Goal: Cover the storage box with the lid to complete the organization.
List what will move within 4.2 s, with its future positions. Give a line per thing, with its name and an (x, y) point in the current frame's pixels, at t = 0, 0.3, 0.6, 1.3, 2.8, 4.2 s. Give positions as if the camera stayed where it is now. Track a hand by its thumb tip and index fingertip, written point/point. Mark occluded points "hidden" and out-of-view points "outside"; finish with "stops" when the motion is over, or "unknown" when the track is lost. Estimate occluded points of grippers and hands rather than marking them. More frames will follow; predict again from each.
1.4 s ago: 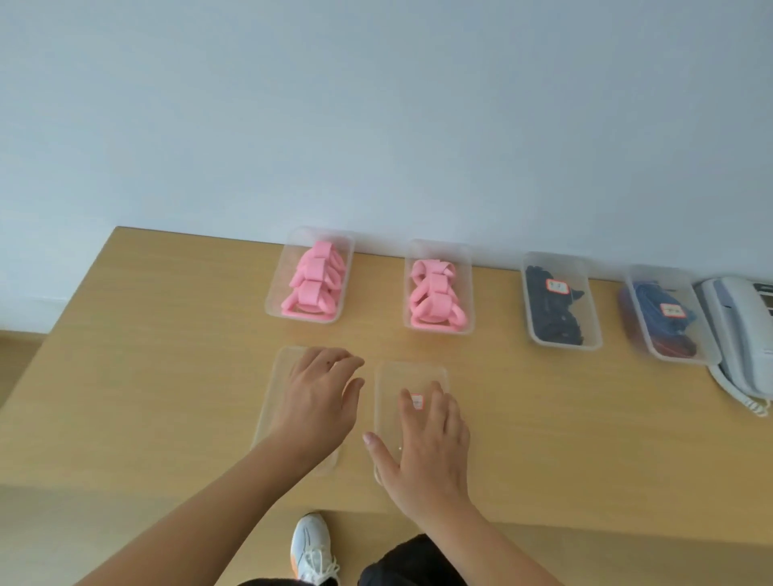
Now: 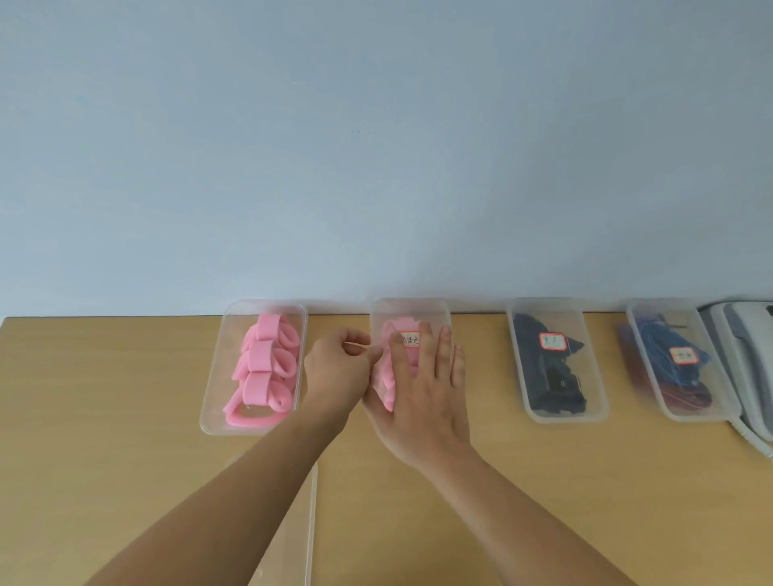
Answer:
clear plastic lid with label: (275, 535) (275, 535) (275, 535) (275, 535) (247, 380) (265, 365)
left hand: (378, 349)/(371, 342) (376, 353)/(369, 307) (377, 351)/(381, 302) (388, 345)/(377, 316) (164, 384)/(183, 369) (245, 353)/(243, 312)
right hand: (365, 383)/(399, 330) (363, 391)/(395, 332) (409, 352)/(415, 315) (405, 350)/(413, 316) (179, 407)/(237, 358) (269, 348)/(288, 318)

